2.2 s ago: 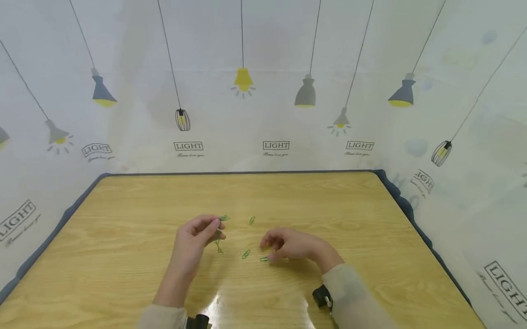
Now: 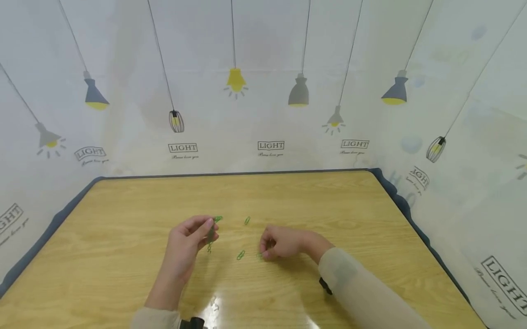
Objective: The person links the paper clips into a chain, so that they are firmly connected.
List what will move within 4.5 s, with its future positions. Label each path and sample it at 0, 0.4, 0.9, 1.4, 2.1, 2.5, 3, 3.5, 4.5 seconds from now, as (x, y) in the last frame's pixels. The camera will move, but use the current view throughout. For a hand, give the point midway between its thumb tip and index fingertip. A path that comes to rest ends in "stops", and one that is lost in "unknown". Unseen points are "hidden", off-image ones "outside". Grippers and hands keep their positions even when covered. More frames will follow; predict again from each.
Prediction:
green paper clip chain: (211, 236) (210, 237) (211, 236) (223, 233) (221, 234) (225, 236) (222, 237) (222, 237) (228, 239)
green paper clip: (262, 255) (261, 253) (262, 253) (271, 220) (245, 205) (237, 210) (234, 214) stops
left hand: (218, 218) (218, 219) (219, 219) (231, 214) stops
right hand: (265, 252) (265, 249) (265, 248) (275, 220) (248, 203) (242, 208) (238, 211) stops

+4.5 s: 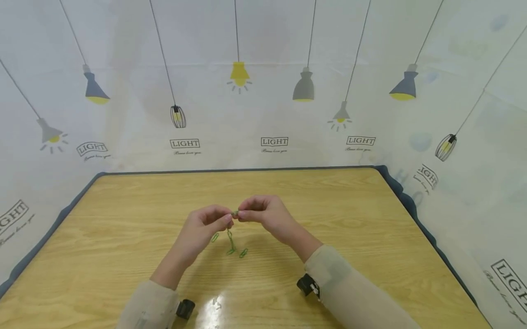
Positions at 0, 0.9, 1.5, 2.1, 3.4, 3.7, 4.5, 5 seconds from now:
green paper clip: (243, 253) (243, 253) (243, 253) (247, 254) (239, 206) (236, 209) (241, 208) (238, 205)
left hand: (235, 214) (222, 214) (220, 213) (225, 209) (236, 210) (234, 210) (235, 214) (239, 208)
right hand: (240, 211) (249, 242) (246, 248) (252, 248) (244, 201) (239, 204) (245, 204) (244, 203)

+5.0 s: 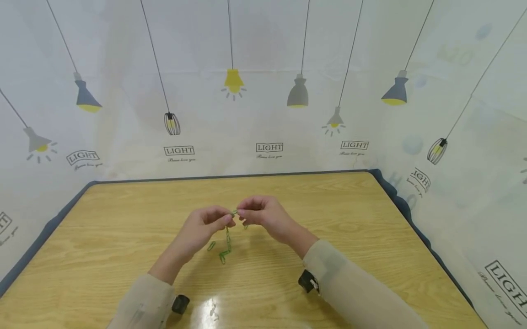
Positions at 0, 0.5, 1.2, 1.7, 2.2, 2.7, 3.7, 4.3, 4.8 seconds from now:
green paper clip: (245, 226) (245, 226) (245, 226) (245, 226) (245, 226) (246, 226) (255, 211) (257, 209) (263, 200)
right hand: (240, 210) (250, 210) (246, 212) (247, 218) (248, 219) (250, 220) (255, 206) (258, 206) (259, 197)

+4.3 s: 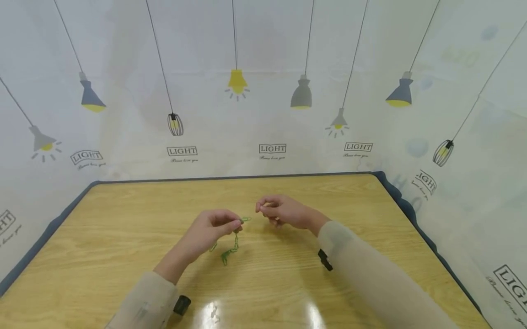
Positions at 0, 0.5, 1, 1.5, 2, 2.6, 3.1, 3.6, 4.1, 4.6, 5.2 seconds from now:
green paper clip chain: (236, 243) (237, 243) (238, 243) (238, 243) (236, 242) (239, 246) (224, 254) (214, 256) (201, 257) stops
green paper clip: (259, 209) (266, 201) (252, 203) (246, 215) (250, 213) (242, 220) (233, 234) hidden hidden hidden hidden
left hand: (244, 221) (244, 220) (243, 218) (244, 218) (242, 219) (245, 222) (232, 231) (216, 229) (195, 226) stops
right hand: (260, 208) (262, 198) (253, 204) (247, 211) (253, 211) (245, 215) (239, 230) (240, 233) (236, 220) (223, 204) (221, 225)

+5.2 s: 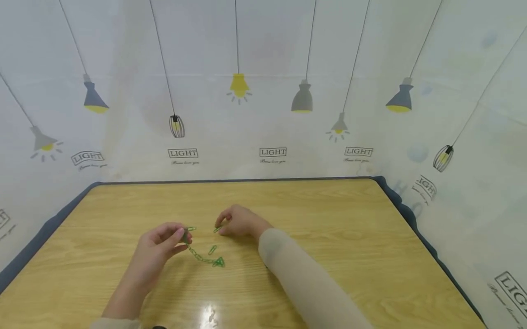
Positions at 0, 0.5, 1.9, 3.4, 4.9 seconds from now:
green paper clip chain: (202, 258) (199, 260) (197, 261) (248, 247) (247, 249)
green paper clip: (218, 228) (217, 235) hidden (285, 206) (270, 216)
green paper clip: (212, 249) (212, 249) (210, 248) (270, 242) (270, 242)
left hand: (193, 227) (192, 227) (195, 229) (261, 213) (262, 219)
right hand: (221, 227) (222, 232) (221, 247) (285, 206) (274, 214)

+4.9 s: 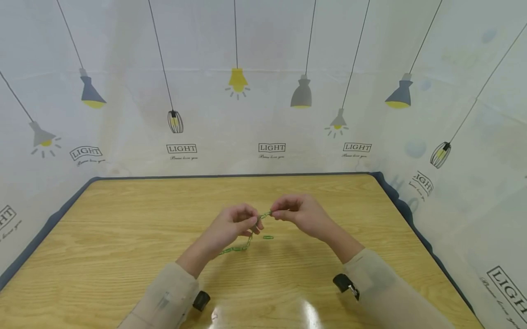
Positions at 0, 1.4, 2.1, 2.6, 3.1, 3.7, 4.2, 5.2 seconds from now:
green paper clip: (268, 238) (268, 238) (271, 241) (274, 204) (275, 192) (263, 209) (262, 213) (267, 211)
right hand: (272, 211) (268, 227) (271, 234) (273, 204) (274, 193) (264, 205) (263, 209) (269, 208)

